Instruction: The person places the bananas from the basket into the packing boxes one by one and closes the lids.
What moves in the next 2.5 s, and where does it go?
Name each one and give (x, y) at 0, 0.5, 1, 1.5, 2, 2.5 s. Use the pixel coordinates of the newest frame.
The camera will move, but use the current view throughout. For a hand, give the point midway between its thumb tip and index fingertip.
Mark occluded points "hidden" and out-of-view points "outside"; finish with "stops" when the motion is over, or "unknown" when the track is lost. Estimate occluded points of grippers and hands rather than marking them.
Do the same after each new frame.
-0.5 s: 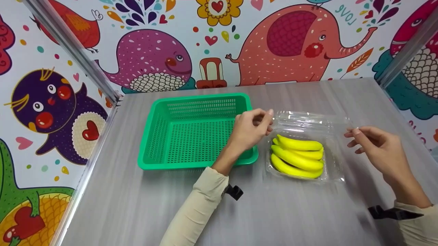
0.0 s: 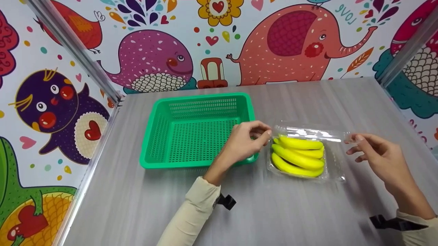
left hand: (272, 136) (272, 148) (272, 153) (267, 162) (268, 164) (273, 185)
right hand: (350, 140) (349, 149) (345, 158) (343, 161) (342, 163) (343, 166)

